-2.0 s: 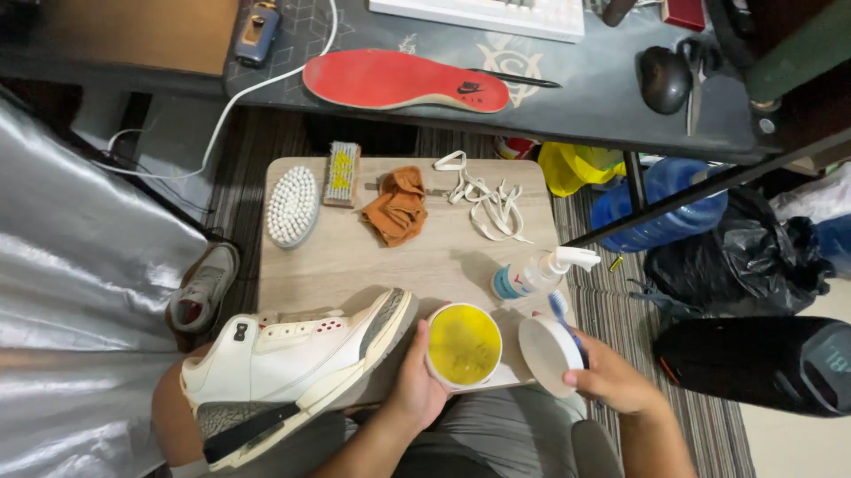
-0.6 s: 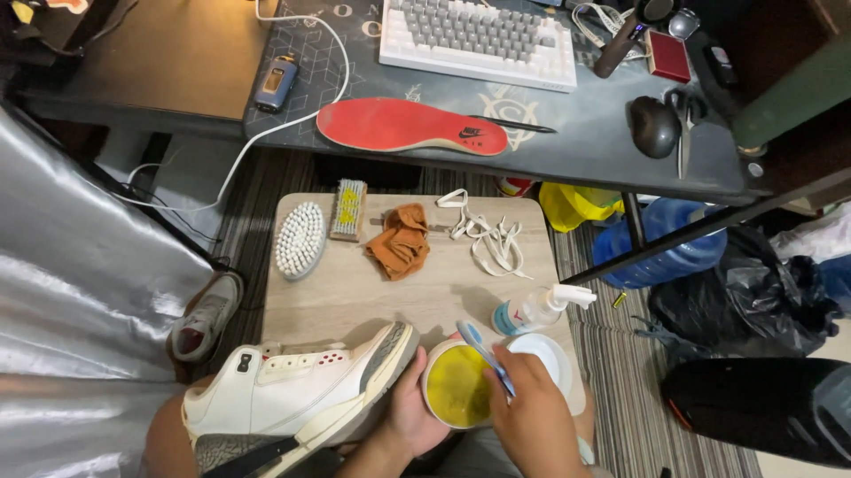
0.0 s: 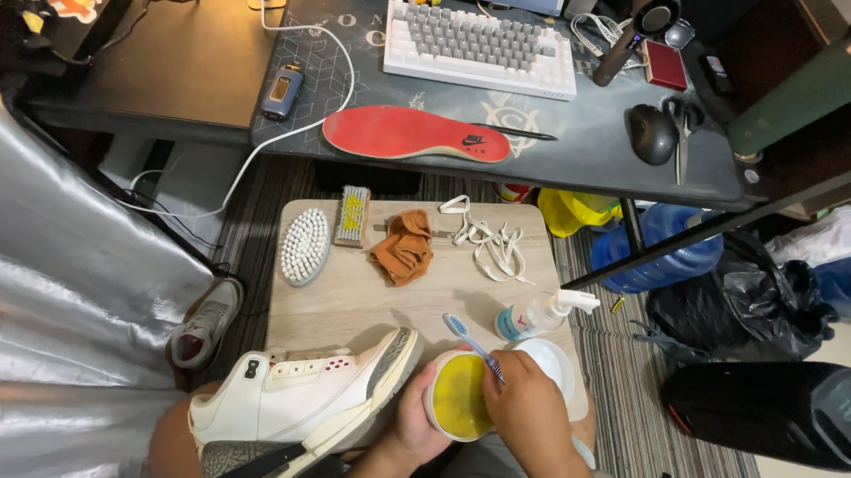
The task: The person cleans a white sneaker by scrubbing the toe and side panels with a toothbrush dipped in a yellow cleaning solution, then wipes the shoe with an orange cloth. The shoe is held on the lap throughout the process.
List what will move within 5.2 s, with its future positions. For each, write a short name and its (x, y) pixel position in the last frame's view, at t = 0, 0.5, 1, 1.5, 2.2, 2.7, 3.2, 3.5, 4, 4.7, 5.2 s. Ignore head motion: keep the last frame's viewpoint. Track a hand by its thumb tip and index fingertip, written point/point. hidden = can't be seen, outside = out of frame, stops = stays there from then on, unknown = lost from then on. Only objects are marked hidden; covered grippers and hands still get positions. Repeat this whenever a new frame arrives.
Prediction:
blue toothbrush: (487, 360) (495, 356) (497, 354) (498, 354) (503, 307) (484, 308) (524, 412) (515, 397) (516, 405) (520, 427) (517, 419)
white jar of cleaning paste: (457, 396) (463, 398) (465, 399) (469, 398) (457, 407) (450, 420) (462, 400) (459, 398) stops
round yellow sponge in tray: (464, 396) (471, 399) (473, 400) (476, 399) (465, 339) (438, 301) stops
left hand: (432, 365)/(467, 349) (442, 373)/(468, 350) (443, 376)/(468, 351) (446, 378)/(468, 350) (422, 374)/(456, 359) (416, 391)/(452, 370) (427, 377)/(457, 347) (437, 383)/(453, 344) (441, 380)/(455, 342) (449, 382)/(457, 339) (454, 389)/(460, 340)
right hand: (486, 369)/(494, 357) (496, 376)/(496, 361) (496, 372)/(501, 357) (498, 374)/(506, 357) (503, 337)/(509, 322) (479, 321)/(487, 319) (544, 442)/(530, 399) (569, 434)/(529, 394) (555, 436)/(530, 403) (542, 445)/(525, 425) (542, 448)/(530, 421)

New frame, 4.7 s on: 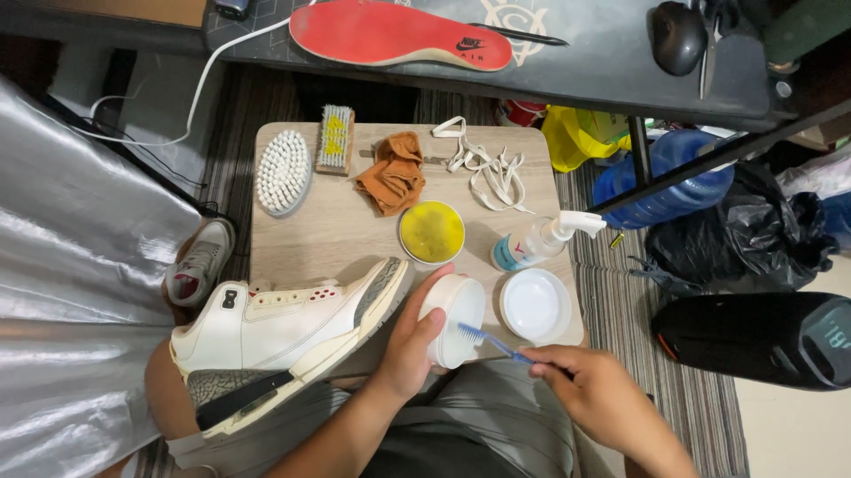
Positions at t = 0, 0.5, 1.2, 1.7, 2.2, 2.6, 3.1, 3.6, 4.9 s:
blue toothbrush: (515, 355) (511, 347) (504, 369) (513, 360) (494, 337) (460, 312) (444, 312) (435, 313) (455, 300)
white jar of cleaning paste: (452, 320) (452, 321) (453, 316) (470, 304) stops
left hand: (441, 310)/(450, 268) (446, 317)/(453, 268) (439, 307)/(449, 266) (431, 308)/(424, 275) (419, 393)/(422, 374) (389, 350)/(336, 286) (377, 344)/(341, 296) stops
right hand: (535, 371)/(519, 353) (535, 374)/(525, 348) (522, 386)/(507, 369) (532, 383)/(515, 362) (503, 349)/(491, 333) (468, 302)/(478, 318) (459, 284)/(481, 324) (449, 287)/(469, 325) (473, 271)/(489, 313)

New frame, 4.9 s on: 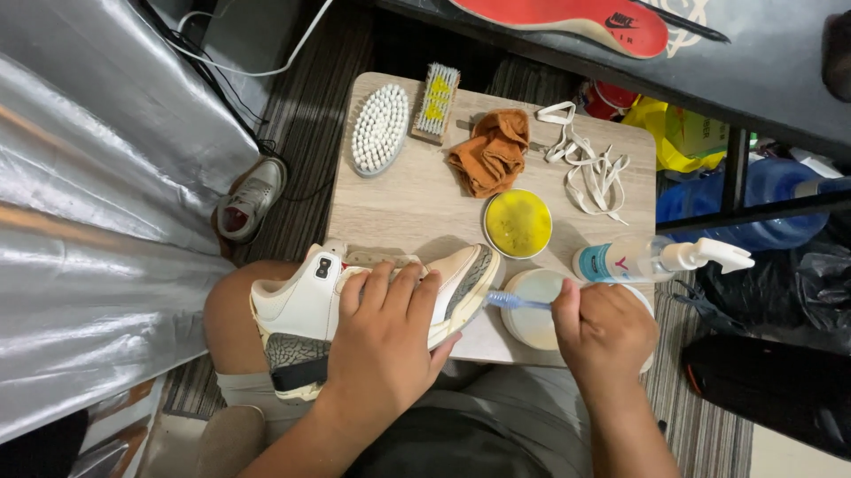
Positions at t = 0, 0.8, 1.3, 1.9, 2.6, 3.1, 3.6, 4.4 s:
white sneaker with grey patterned trim: (366, 317) (364, 315) (374, 300) (374, 300) (371, 306) (369, 314) stops
blue toothbrush: (544, 305) (537, 323) (512, 338) (511, 339) (537, 295) (533, 287) (518, 316) (517, 325)
left hand: (456, 337)/(435, 276) (467, 348)/(440, 276) (463, 336)/(463, 353) (464, 339)/(455, 345) (466, 343)/(438, 257) (455, 324)/(439, 266) (455, 328)/(442, 270) (453, 335)/(448, 272)
right hand: (573, 280)/(578, 328) (546, 294)/(570, 343) (519, 307)/(560, 356) (518, 309)/(558, 358) (551, 265)/(576, 307) (559, 266)/(570, 313) (540, 294)/(556, 325) (538, 296)/(559, 342)

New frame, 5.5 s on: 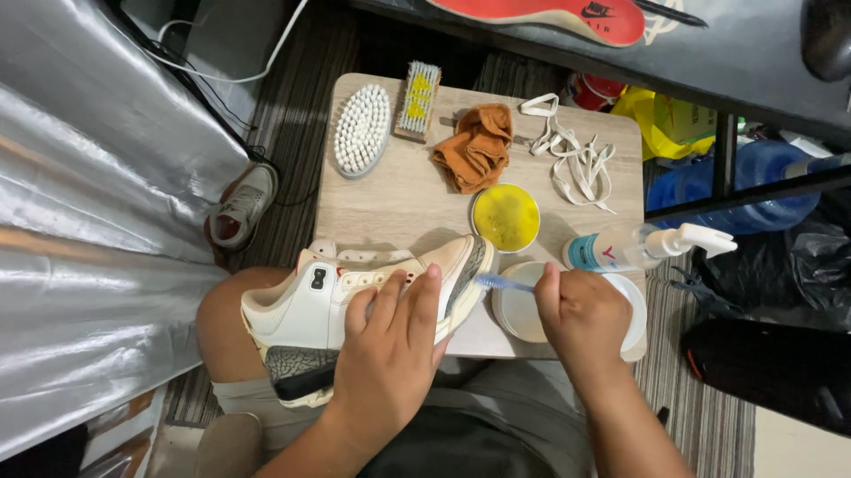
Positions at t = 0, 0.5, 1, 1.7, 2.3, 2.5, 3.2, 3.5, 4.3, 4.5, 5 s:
blue toothbrush: (529, 288) (516, 310) (500, 329) (520, 300) (508, 319) (524, 295) (494, 327) (498, 318) (514, 307) (528, 296) (534, 283)
right hand: (554, 268)/(563, 313) (533, 288)/(550, 318) (515, 296)/(542, 333) (536, 272)/(559, 305) (524, 288)/(540, 318) (539, 270)/(553, 307) (514, 292)/(533, 324) (514, 289)/(529, 321) (534, 285)/(550, 325) (544, 275)/(559, 310) (555, 261)/(570, 299)

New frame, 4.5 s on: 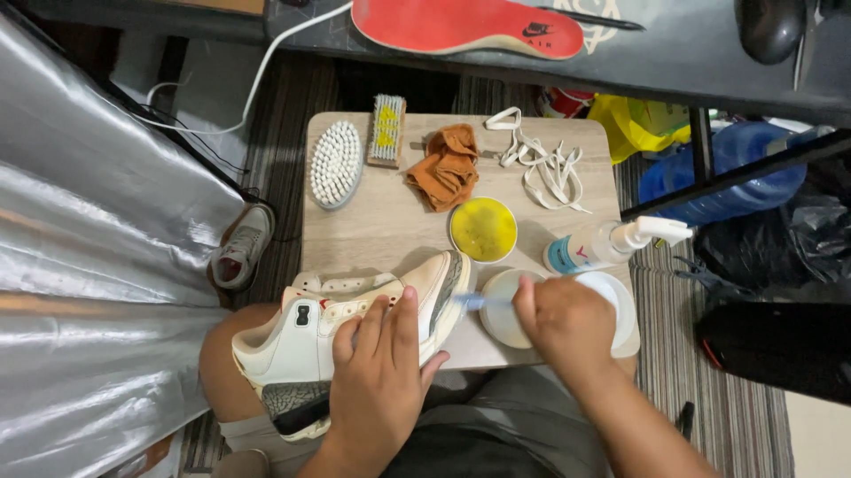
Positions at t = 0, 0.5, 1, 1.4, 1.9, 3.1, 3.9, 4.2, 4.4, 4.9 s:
blue toothbrush: (511, 303) (515, 290) (515, 289) (505, 310) (513, 297) (508, 300) (484, 341) (484, 338) (507, 301) (486, 341)
right hand: (523, 281)/(543, 313) (531, 267)/(551, 302) (531, 264)/(555, 301) (520, 287)/(542, 321) (531, 276)/(551, 312) (525, 281)/(539, 315) (499, 321)/(518, 351) (498, 318)/(514, 344) (523, 285)/(533, 315) (500, 318)/(513, 345)

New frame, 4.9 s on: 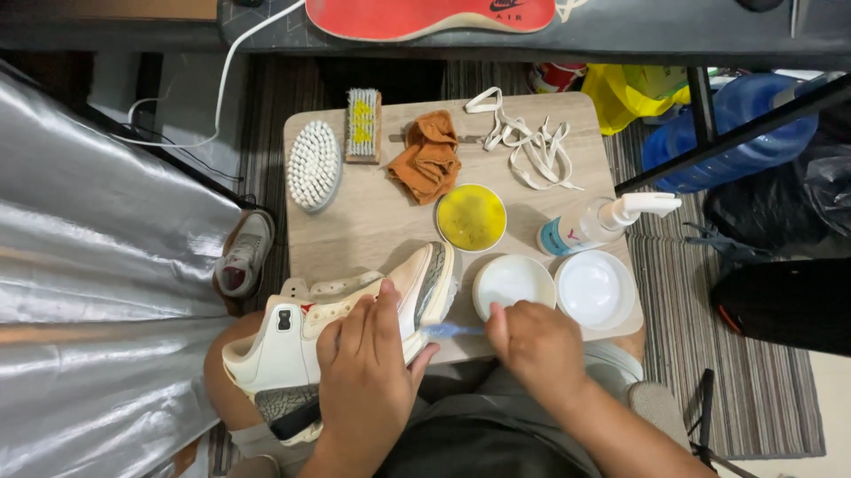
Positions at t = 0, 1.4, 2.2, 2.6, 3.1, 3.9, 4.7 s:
blue toothbrush: (481, 332) (487, 319) (492, 300) (490, 304) (495, 298) (501, 285) (486, 322)
right hand: (493, 308)/(509, 334) (500, 297)/(527, 322) (505, 284)/(524, 307) (505, 285)/(529, 312) (510, 281)/(530, 308) (516, 267)/(534, 299) (499, 301)/(517, 327)

